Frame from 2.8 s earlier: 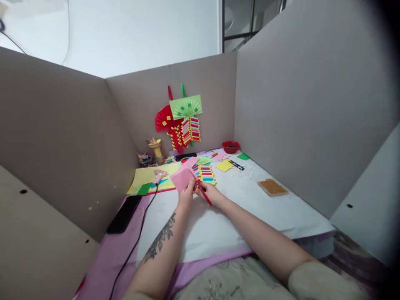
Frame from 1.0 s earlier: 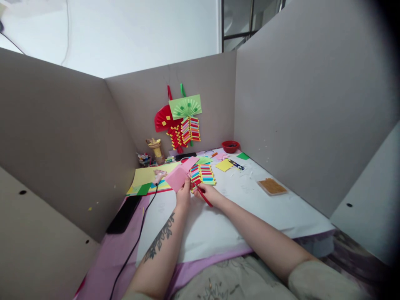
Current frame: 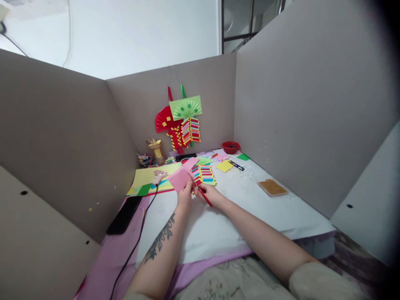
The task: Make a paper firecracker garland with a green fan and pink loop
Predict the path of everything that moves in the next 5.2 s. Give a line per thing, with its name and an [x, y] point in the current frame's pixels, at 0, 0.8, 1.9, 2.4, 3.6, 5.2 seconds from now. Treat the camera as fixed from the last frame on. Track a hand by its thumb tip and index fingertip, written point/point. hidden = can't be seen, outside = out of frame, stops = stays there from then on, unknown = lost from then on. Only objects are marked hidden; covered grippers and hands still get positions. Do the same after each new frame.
folded pink paper: [179, 179] [183, 179] [166, 175] [186, 178] [180, 177] [179, 177]
red-handled scissors: [200, 190] [201, 189] [214, 179] [219, 174] [211, 189] [206, 192]
left hand: [190, 179]/[192, 185] [193, 180]/[195, 181] [171, 178]/[172, 184] [187, 183]/[189, 183] [180, 179]/[177, 177] [186, 181]/[184, 176]
right hand: [194, 192]/[194, 192] [194, 191]/[196, 192] [205, 180]/[208, 182] [209, 180]/[213, 179] [203, 191]/[209, 194] [197, 192]/[201, 199]

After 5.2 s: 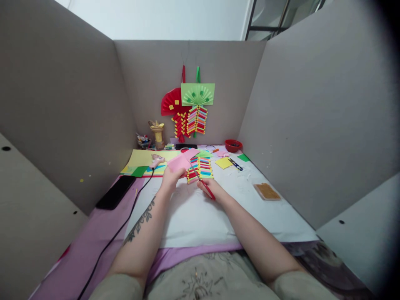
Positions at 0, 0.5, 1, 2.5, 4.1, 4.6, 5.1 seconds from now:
folded pink paper: [179, 164] [180, 165] [180, 165] [182, 166] [189, 169] [175, 163] [182, 166]
left hand: [185, 170]/[183, 164] [186, 170]/[185, 166] [186, 171]/[186, 169] [188, 172]/[187, 167] [193, 176]/[192, 172] [183, 167]/[181, 162] [188, 172]/[188, 169]

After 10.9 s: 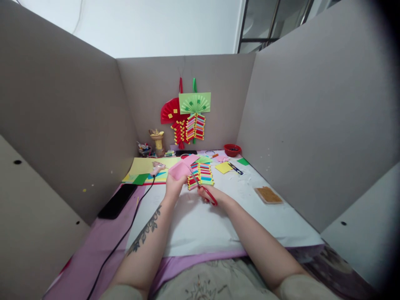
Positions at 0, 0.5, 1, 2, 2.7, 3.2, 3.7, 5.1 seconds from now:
folded pink paper: [179, 171] [183, 173] [183, 172] [183, 173] [188, 175] [188, 175] [188, 175] [183, 173]
left hand: [187, 176]/[185, 170] [189, 178]/[187, 171] [189, 179]/[189, 172] [189, 178]/[188, 172] [193, 181]/[192, 175] [193, 181]/[192, 174] [193, 182]/[192, 175] [190, 177]/[188, 169]

